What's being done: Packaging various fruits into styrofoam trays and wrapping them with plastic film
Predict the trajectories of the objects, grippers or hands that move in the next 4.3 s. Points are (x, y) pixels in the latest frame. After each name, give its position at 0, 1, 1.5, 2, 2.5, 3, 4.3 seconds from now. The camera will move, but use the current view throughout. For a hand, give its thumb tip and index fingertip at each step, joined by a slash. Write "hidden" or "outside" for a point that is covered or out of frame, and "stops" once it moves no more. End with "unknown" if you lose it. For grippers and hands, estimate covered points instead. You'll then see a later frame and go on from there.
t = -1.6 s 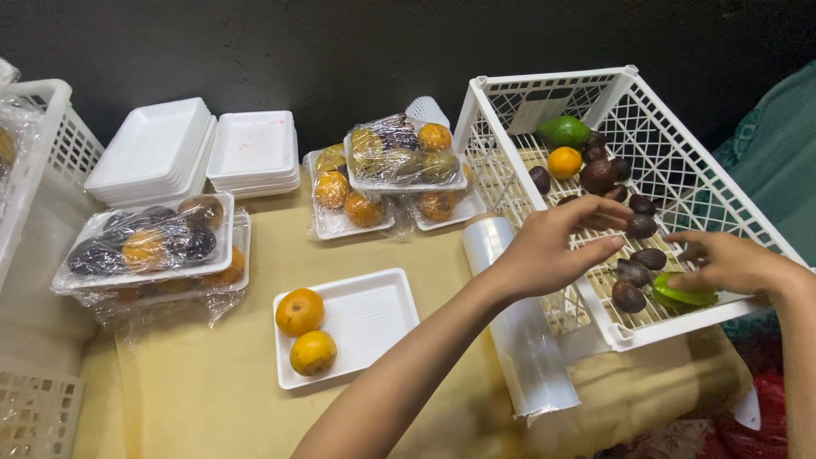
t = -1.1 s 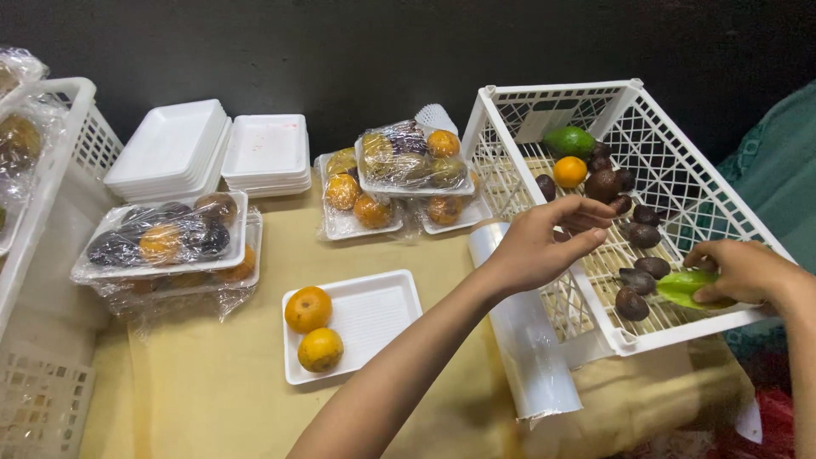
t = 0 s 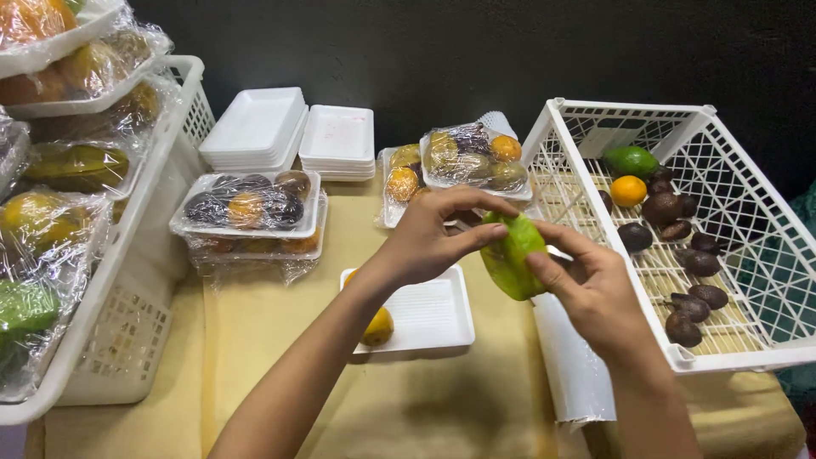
green starfruit: (514, 254) (446, 289) (448, 298) stops
large dark brown avocado: (660, 208) (660, 208) (660, 208) (660, 208) (660, 208) (657, 204) (434, 278)
left hand: (508, 229)/(519, 207) (432, 282)/(444, 265) (439, 287)/(448, 269) (447, 277)/(451, 257) (641, 220)/(649, 193) (669, 215)/(677, 186) (416, 297)/(426, 254)
right hand: (531, 255)/(523, 224) (437, 311)/(459, 283) (452, 307)/(459, 292) (654, 285)/(660, 261) (751, 173)/(764, 148) (666, 225)/(681, 197) (419, 303)/(433, 246)

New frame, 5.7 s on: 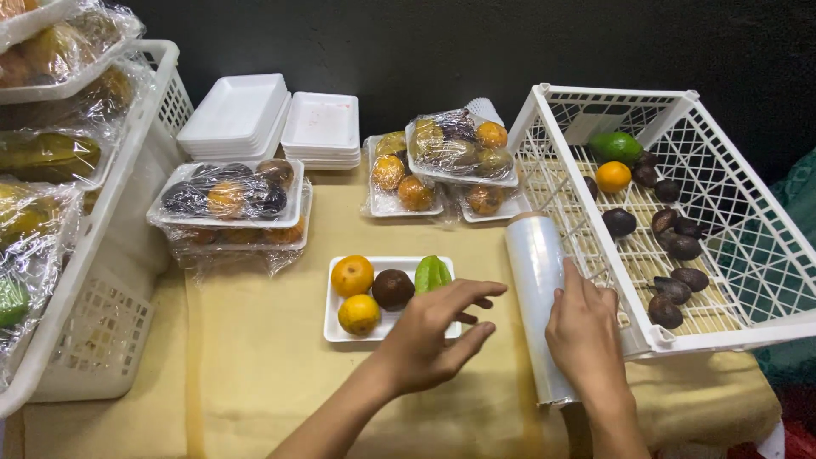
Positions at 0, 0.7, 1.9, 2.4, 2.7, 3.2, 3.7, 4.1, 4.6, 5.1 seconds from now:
roll of plastic film: (546, 307) (526, 301) (487, 203) (490, 212) (497, 213) (501, 211) (520, 204) (521, 206) (524, 211) (538, 206)
left hand: (489, 326)/(502, 292) (524, 328)/(482, 246) (456, 177)/(452, 178) (462, 174)/(455, 180) (460, 175)/(457, 184) (484, 188)/(478, 190) (508, 238)/(497, 225) (496, 210)/(492, 214) (511, 261)/(493, 252) (504, 265)/(500, 240)
right hand: (560, 295)/(567, 260) (547, 289)/(552, 265) (504, 219)/(498, 175) (507, 228)/(497, 186) (504, 231)/(495, 212) (499, 240)/(509, 198) (514, 234)/(519, 209) (536, 207)/(521, 208) (542, 209)/(522, 218) (556, 209)/(515, 202)

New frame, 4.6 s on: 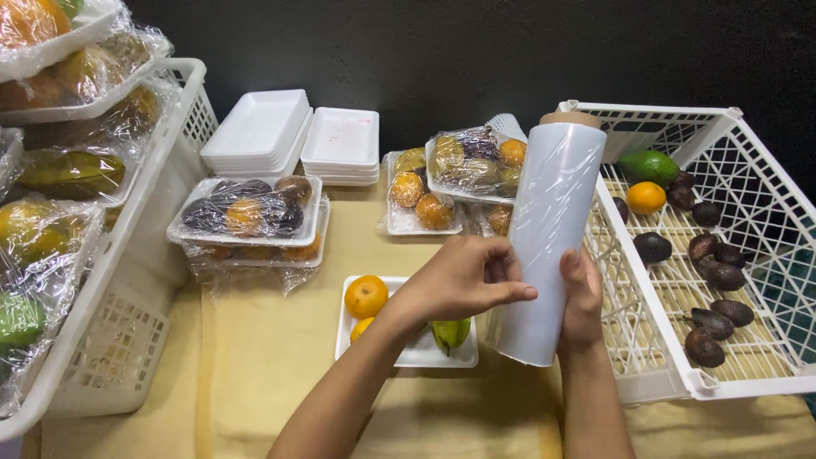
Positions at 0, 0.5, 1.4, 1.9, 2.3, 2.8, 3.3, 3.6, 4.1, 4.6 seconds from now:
roll of plastic film: (547, 240) (561, 235) (570, 234) (571, 233) (559, 228) (569, 233) (565, 241) (550, 264) (525, 318) (537, 325)
left hand: (532, 293)/(512, 281) (524, 296)/(521, 270) (512, 318)/(533, 272) (550, 287)/(526, 275) (522, 263)/(539, 240) (513, 259)/(532, 191) (463, 255)/(490, 177) (404, 281)/(413, 198) (340, 330)/(340, 242) (310, 339)/(308, 266)
right hand: (567, 238)/(545, 246) (583, 239)/(538, 228) (592, 239)/(551, 216) (601, 240)/(558, 221) (580, 252)/(565, 211) (583, 252)/(564, 207) (602, 259)/(580, 233) (570, 270)/(552, 233) (536, 315)/(518, 278) (542, 318)/(540, 266)

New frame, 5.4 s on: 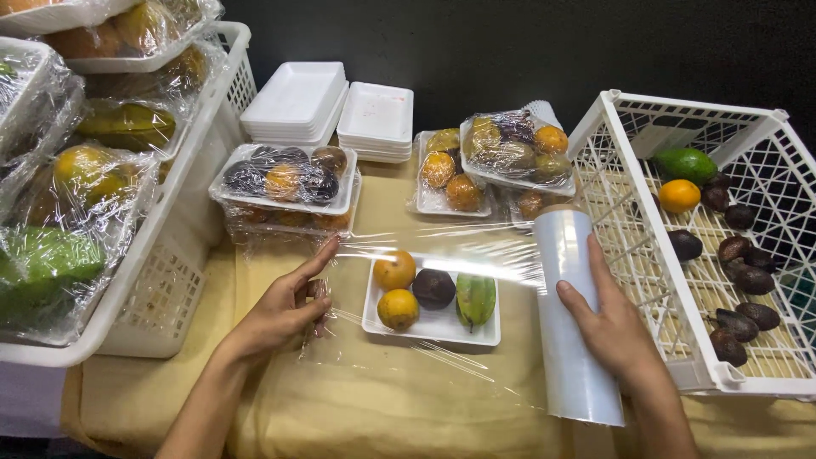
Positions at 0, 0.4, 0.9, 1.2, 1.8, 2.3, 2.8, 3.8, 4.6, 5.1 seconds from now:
green starfruit: (476, 295) (476, 295) (476, 295) (476, 295) (476, 295) (478, 292) (493, 283) (499, 280) (546, 252) (547, 246)
large dark brown avocado: (433, 288) (433, 288) (433, 288) (433, 288) (433, 288) (435, 290) (445, 277) (443, 275) (467, 247) (471, 246)
roll of plastic film: (575, 315) (573, 317) (567, 318) (576, 320) (567, 316) (567, 316) (567, 316) (561, 319) (509, 334) (480, 327)
white foam tray with two oranges: (432, 300) (432, 300) (432, 300) (432, 300) (436, 299) (438, 299) (446, 286) (452, 286) (485, 260) (494, 256)
left hand: (328, 300)/(337, 243) (326, 308)/(341, 250) (351, 307)/(359, 258) (316, 276)/(322, 244) (420, 303)/(370, 257) (418, 303)/(372, 254) (405, 272)/(376, 234) (405, 257)/(403, 250) (417, 223)/(425, 219) (422, 226)/(437, 227)
right hand: (562, 284)/(593, 233) (557, 284)/(580, 241) (538, 292)/(580, 246) (560, 296)/(598, 243) (487, 305)/(511, 271) (491, 309)/(514, 272) (541, 311)/(536, 265) (576, 314)/(580, 279) (536, 318)/(560, 273) (528, 294)/(525, 287)

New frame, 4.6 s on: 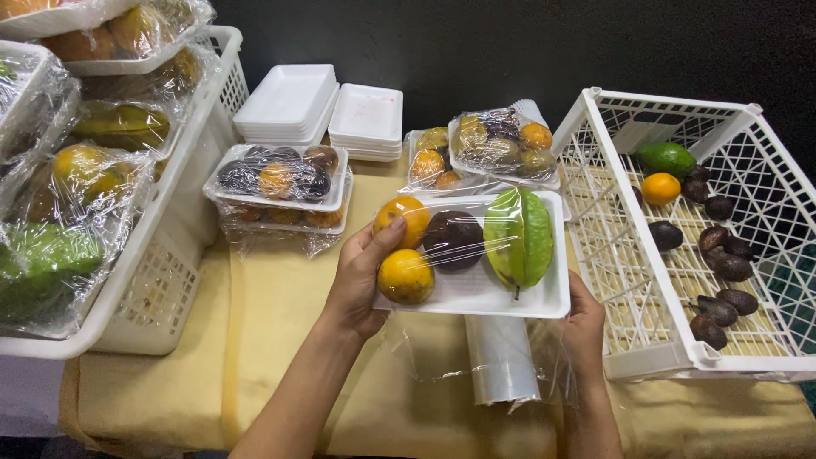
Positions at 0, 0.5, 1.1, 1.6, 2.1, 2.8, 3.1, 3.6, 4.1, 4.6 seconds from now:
green starfruit: (519, 237) (519, 231) (472, 195) (513, 222) (530, 220) (545, 243) (549, 241) (551, 235) (563, 230) (649, 218)
large dark brown avocado: (453, 240) (456, 238) (403, 211) (453, 237) (471, 240) (489, 252) (497, 245) (497, 239) (503, 234) (582, 220)
roll of plastic film: (497, 325) (472, 322) (458, 319) (437, 328) (437, 326) (437, 326) (437, 326) (443, 328) (447, 322) (453, 295)
white foam tray with two oranges: (472, 254) (480, 250) (437, 220) (481, 244) (495, 243) (487, 259) (492, 253) (489, 248) (496, 243) (573, 230)
left hand: (404, 218)/(412, 214) (408, 220)/(424, 221) (350, 193)/(371, 193) (402, 222)/(420, 223) (421, 231)/(430, 222) (408, 246)/(398, 208) (400, 256)/(405, 219) (451, 289)/(435, 257) (430, 294)/(404, 251) (455, 301)/(432, 247)
right hand: (523, 310)/(546, 266) (518, 289)/(516, 281) (492, 276)/(493, 270) (489, 250)/(467, 231) (632, 212)/(586, 161) (551, 245)/(568, 194) (551, 245)/(559, 197) (556, 237)/(561, 181) (561, 235)/(567, 174) (651, 223)/(651, 163)

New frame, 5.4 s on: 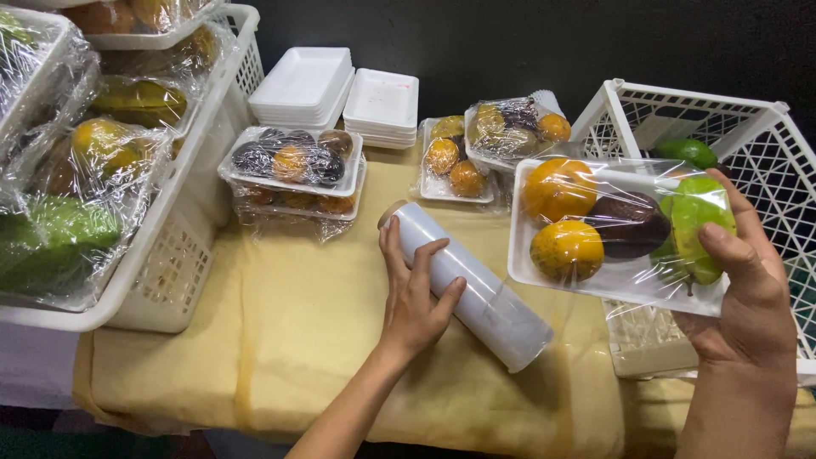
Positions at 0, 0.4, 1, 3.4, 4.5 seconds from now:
green starfruit: (700, 229) (691, 229) (633, 208) (760, 220) (466, 283)
large dark brown avocado: (627, 226) (616, 225) (548, 217) (679, 231) hidden
roll of plastic film: (467, 286) (466, 285) (476, 302) (340, 266) (419, 231)
white foam tray with two oranges: (620, 236) (606, 235) (543, 228) (671, 240) (456, 331)
left hand: (460, 281)/(446, 245) (467, 271)/(385, 226) (464, 279)/(384, 233) (309, 240)/(324, 206) (410, 179)/(419, 135)
right hand: (707, 232)/(706, 170) (700, 232)/(696, 167) (642, 220)/(641, 133) (757, 227)/(775, 158) (443, 280)/(455, 252)

